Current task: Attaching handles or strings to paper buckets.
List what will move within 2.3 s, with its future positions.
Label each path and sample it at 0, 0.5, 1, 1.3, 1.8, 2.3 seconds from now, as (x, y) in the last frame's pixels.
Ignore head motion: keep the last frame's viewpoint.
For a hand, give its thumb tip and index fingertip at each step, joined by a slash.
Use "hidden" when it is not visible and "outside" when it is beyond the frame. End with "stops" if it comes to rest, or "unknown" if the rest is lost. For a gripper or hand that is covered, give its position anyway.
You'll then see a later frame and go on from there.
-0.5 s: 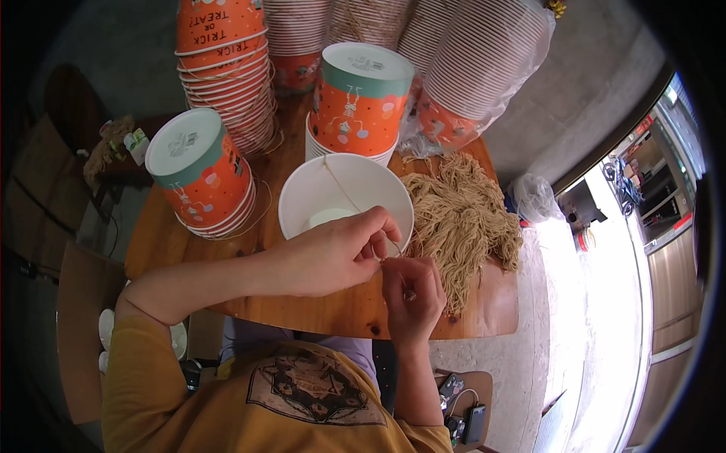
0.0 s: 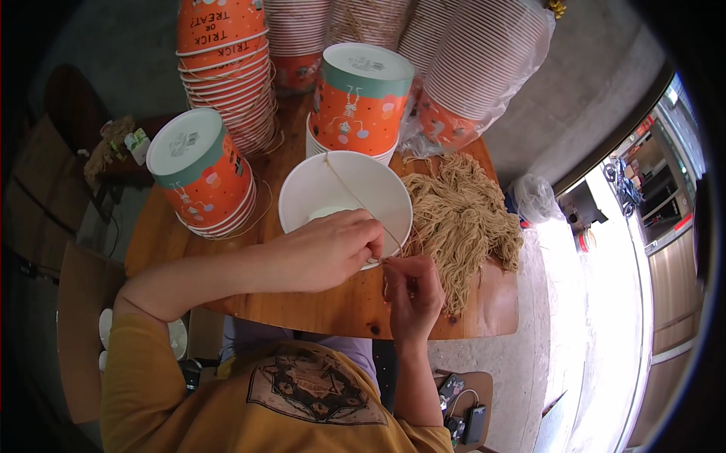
paper bucket with white inside: (345, 207) (347, 208) (345, 207) (345, 208) (344, 212) (372, 225)
tan twine handle string: (368, 212) (370, 212) (368, 211) (367, 213) (375, 220) (367, 231)
left hand: (368, 256)/(370, 250) (362, 253)/(367, 250) (366, 255)/(367, 251) (366, 255)/(367, 251) (350, 267)/(352, 251) (324, 250)/(327, 247)
right hand: (384, 269)/(393, 265) (390, 273)/(398, 271) (389, 276)/(401, 266) (387, 272)/(395, 263) (407, 276)/(411, 266) (368, 242)/(371, 237)

